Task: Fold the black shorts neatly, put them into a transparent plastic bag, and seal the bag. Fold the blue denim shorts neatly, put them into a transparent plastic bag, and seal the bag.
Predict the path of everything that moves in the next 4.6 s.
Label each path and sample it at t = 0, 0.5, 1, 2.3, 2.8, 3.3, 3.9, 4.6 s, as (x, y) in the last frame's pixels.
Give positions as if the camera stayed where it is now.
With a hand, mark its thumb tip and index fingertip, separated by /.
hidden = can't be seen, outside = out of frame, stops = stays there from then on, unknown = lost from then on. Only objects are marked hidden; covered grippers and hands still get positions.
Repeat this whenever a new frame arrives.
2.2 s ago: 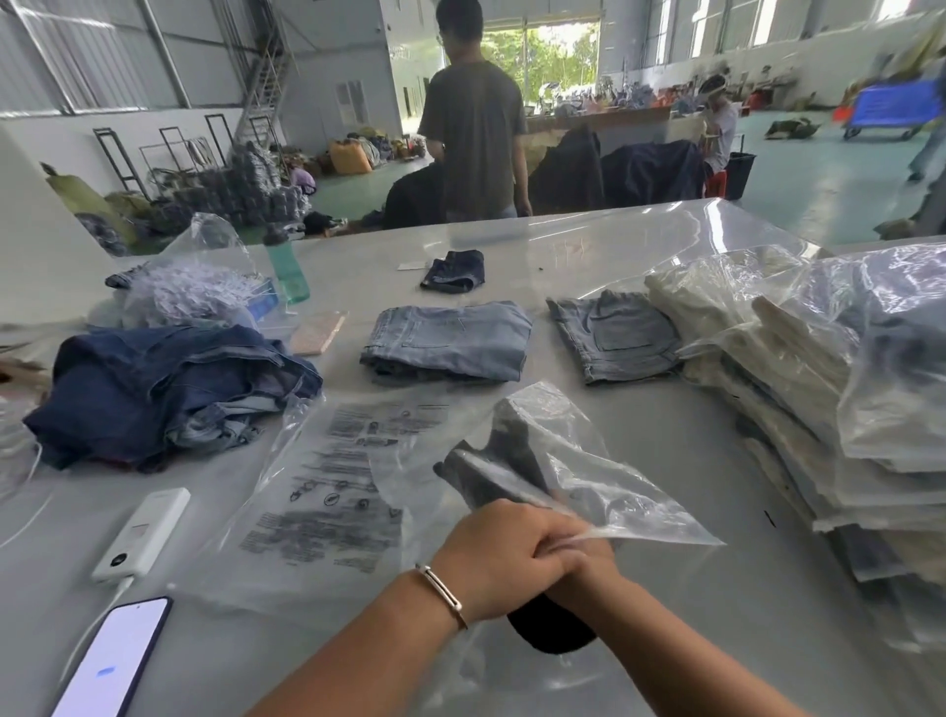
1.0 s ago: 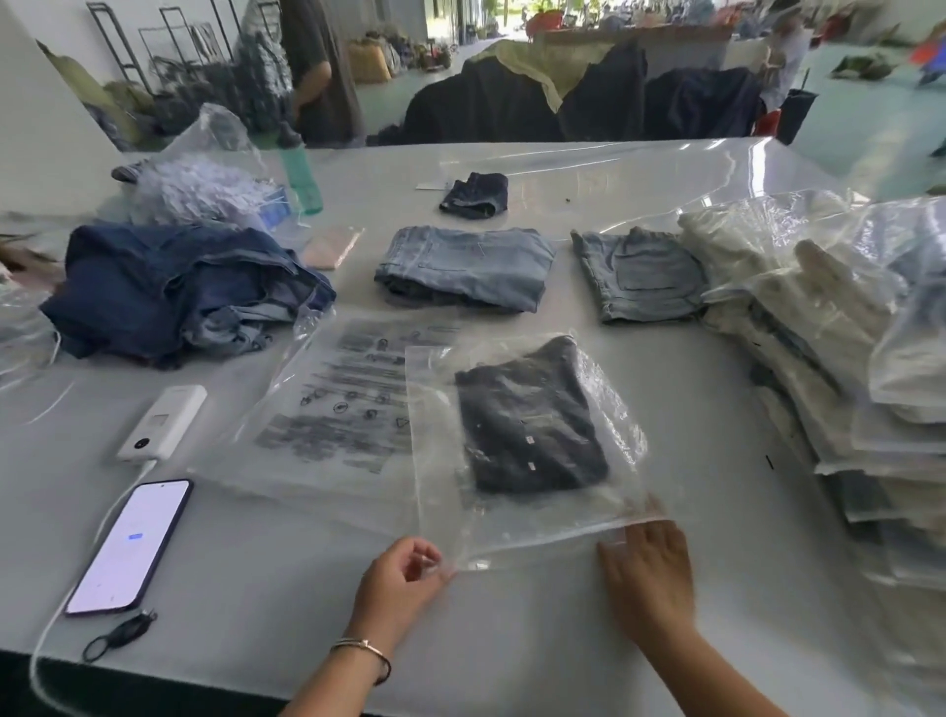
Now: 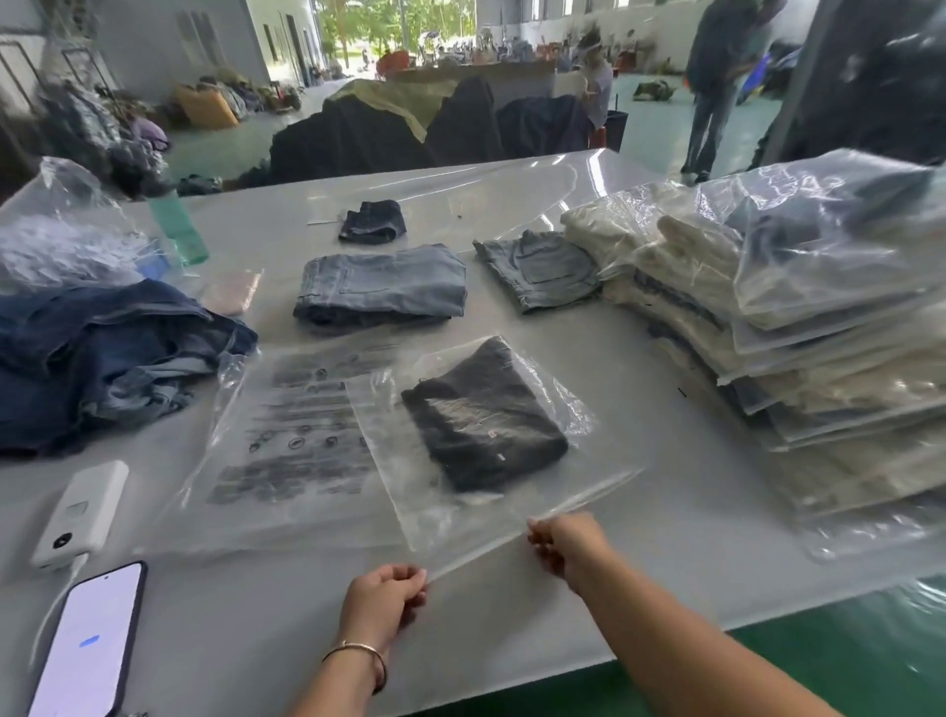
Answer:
black shorts: (483, 418) (483, 446) (482, 448) (827, 192) (753, 195) stops
transparent plastic bag: (480, 451) (487, 474) (484, 453) (850, 193) (753, 207) stops
blue-grey denim skirt-front shorts: (540, 269) (540, 269) (540, 269) (540, 269) (540, 269) (540, 269) (532, 265) (530, 382)
left hand: (424, 581)/(422, 583) (400, 589)/(396, 598) (475, 477)/(450, 501) (779, 213)/(785, 201) (556, 330)/(561, 329) (410, 372)/(418, 368) (451, 321)/(457, 319) (505, 369)/(493, 365)
right hand: (524, 531)/(531, 534) (651, 510)/(659, 508) (527, 471)/(537, 468) (825, 189)/(844, 193) (594, 281)/(584, 276) (519, 342)/(531, 323) (517, 281)/(521, 284) (538, 441)/(526, 347)

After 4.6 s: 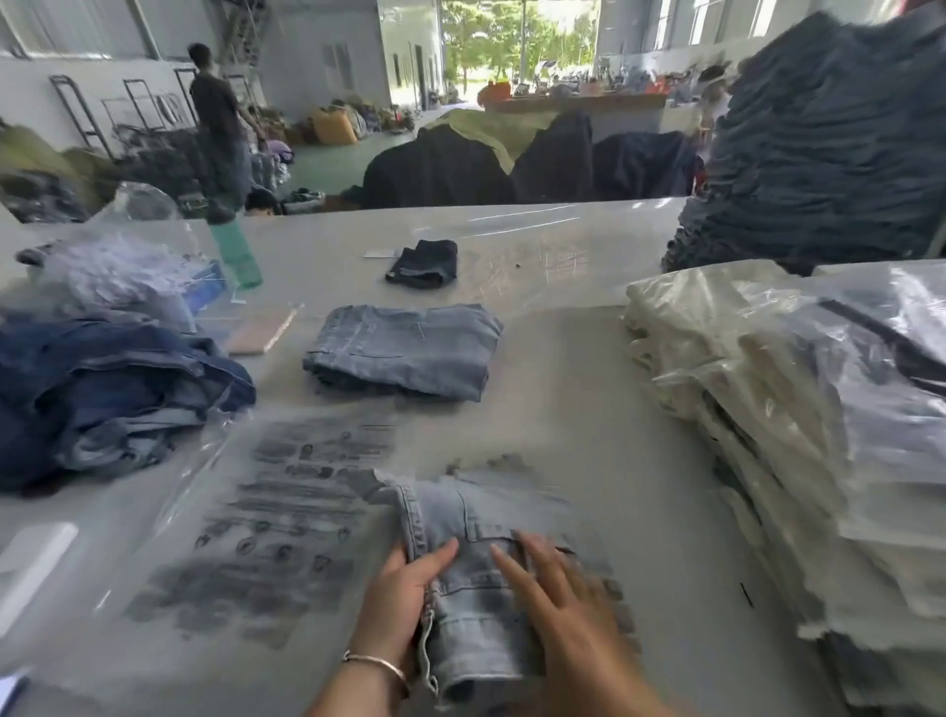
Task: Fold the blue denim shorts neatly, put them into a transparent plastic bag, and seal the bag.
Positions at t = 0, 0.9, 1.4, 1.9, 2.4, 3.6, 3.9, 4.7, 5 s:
blue-grey denim skirt-front shorts: (495, 577) (408, 636) (369, 598) (434, 663) (451, 614) (446, 627) (449, 630) (394, 672) (329, 654)
left hand: (465, 549)/(458, 527) (324, 512)/(348, 487) (338, 451)/(359, 463) (194, 532)/(202, 499) (359, 594)/(317, 535) outside outside (376, 635)/(391, 668) (256, 585)/(293, 612)
right hand: (474, 701)/(493, 532) (434, 476)/(480, 474) (393, 553)/(375, 546) (574, 405)/(568, 427) (563, 575)/(639, 561) outside/(449, 705) outside (504, 546)/(520, 561) outside/(244, 701)

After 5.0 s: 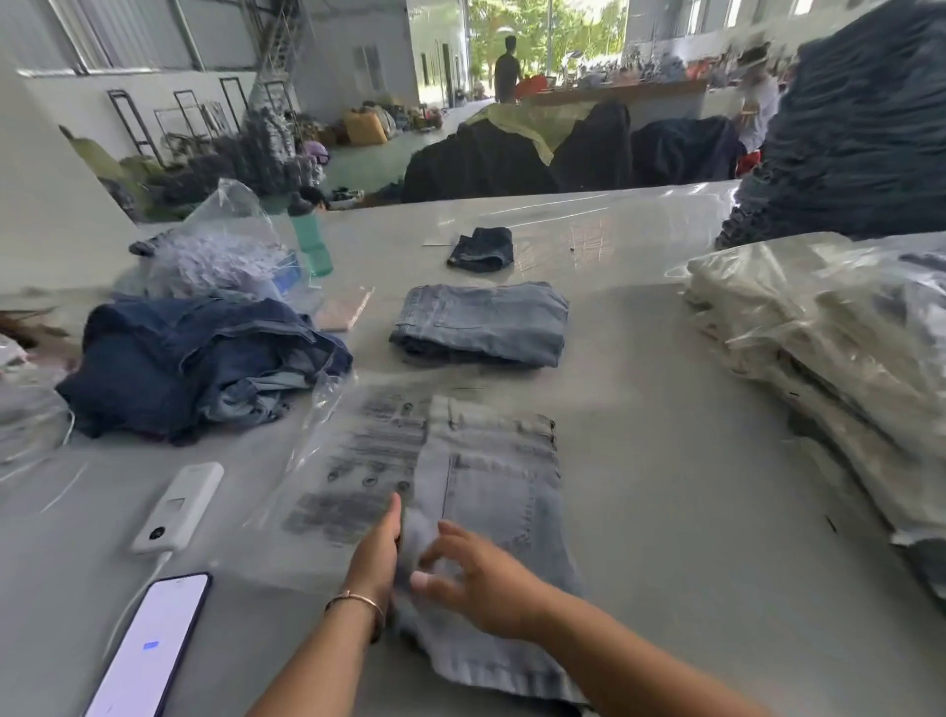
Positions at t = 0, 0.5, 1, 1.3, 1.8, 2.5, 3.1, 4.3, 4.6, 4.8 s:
blue-grey denim skirt-front shorts: (488, 540) (470, 541) (555, 561) (555, 569) (635, 538) (660, 538) (660, 538) (660, 538) (638, 540) (640, 530)
transparent plastic bag: (352, 473) (352, 473) (352, 473) (377, 481) (389, 478) (457, 509) (449, 530) (435, 487) (442, 435) (435, 473)
left hand: (406, 498)/(431, 525) (440, 527)/(414, 524) (408, 564)/(416, 553) (407, 587)/(410, 570) (385, 536)/(386, 543) (544, 579)/(532, 543) (508, 626)/(490, 625) (352, 408)/(348, 437) (398, 331)/(392, 354) (469, 417)/(460, 436)
right hand: (413, 578)/(422, 573) (521, 558)/(527, 545) (620, 570)/(660, 594) (563, 515)/(625, 459) (722, 520)/(766, 517) (551, 544)/(545, 559) (501, 581)/(526, 598) (559, 499)/(584, 523) (676, 554)/(624, 494) (632, 490)/(601, 446)

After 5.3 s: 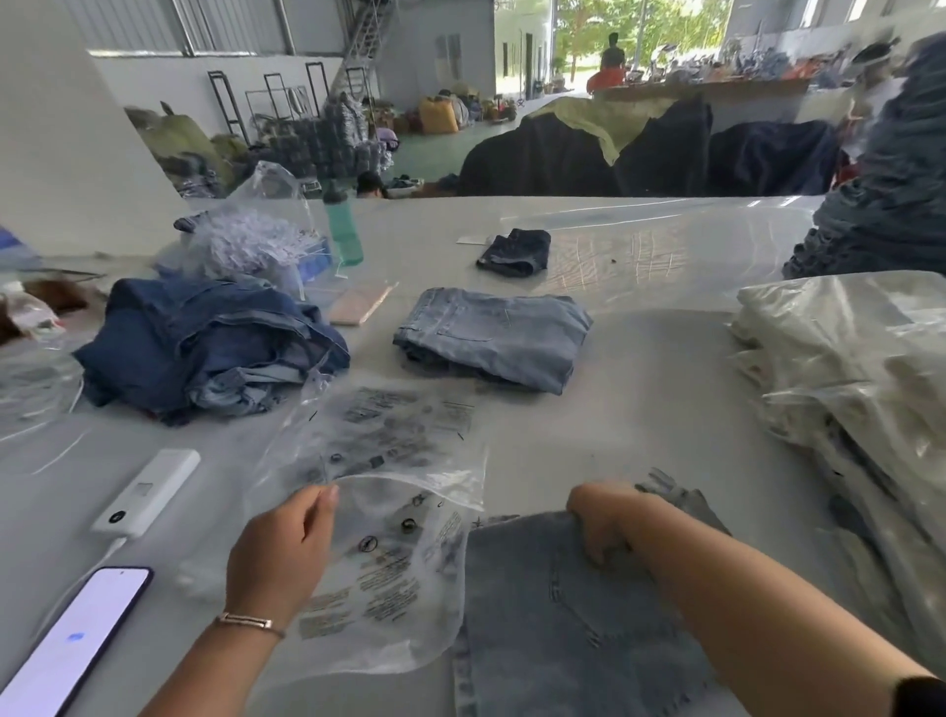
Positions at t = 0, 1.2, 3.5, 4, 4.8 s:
blue-grey denim skirt-front shorts: (591, 606) (672, 552) hidden hidden (485, 614)
transparent plastic bag: (370, 540) (343, 560) (469, 617) (459, 617) (463, 643)
left hand: (330, 490)/(330, 518) (351, 480)/(342, 521) (376, 638)/(436, 576) outside/(396, 627) outside/(348, 648)
right hand: (600, 557)/(586, 527) (657, 541)/(651, 494) unknown

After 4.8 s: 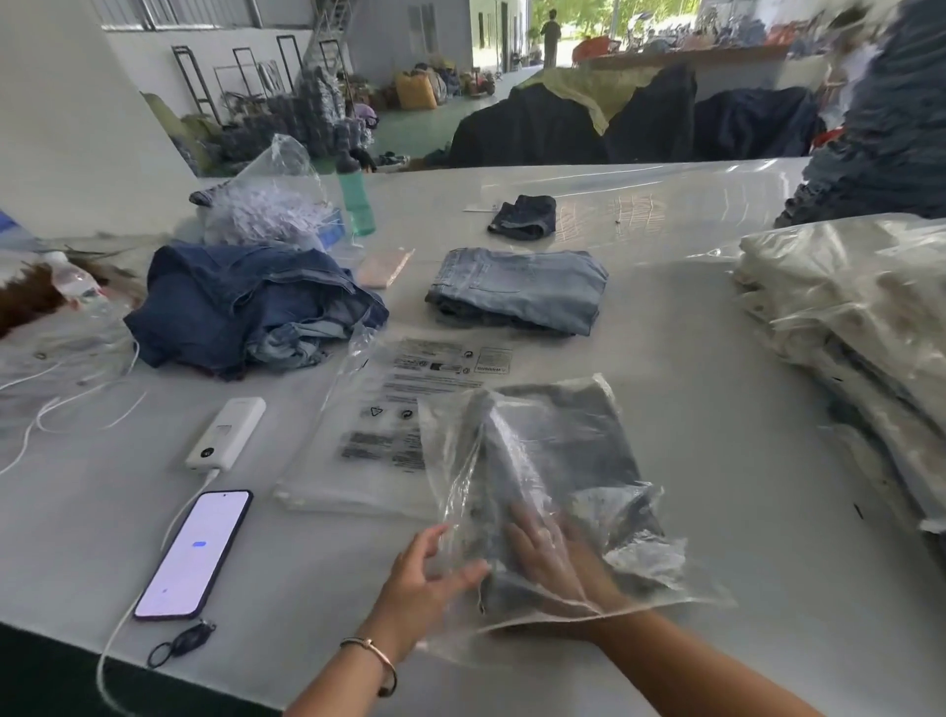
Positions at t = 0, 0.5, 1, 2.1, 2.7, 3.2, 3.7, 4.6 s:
blue-grey denim skirt-front shorts: (559, 495) (545, 491) (534, 512) (534, 512) (534, 512) (534, 512) (547, 512) outside
transparent plastic bag: (550, 510) (534, 504) (524, 516) (517, 541) (512, 549) (531, 543) (545, 509) outside
left hand: (491, 572)/(450, 526) (409, 588)/(418, 568) (424, 607)/(406, 633) (368, 661)/(370, 674) (367, 647)/(355, 672) (387, 582)/(386, 580) (496, 532)/(505, 537) outside
right hand: (516, 522)/(527, 483) (464, 641)/(474, 586) (594, 595)/(606, 542) (366, 669)/(363, 681) (659, 687)/(656, 705) (696, 618)/(711, 635) (622, 564)/(610, 532) outside

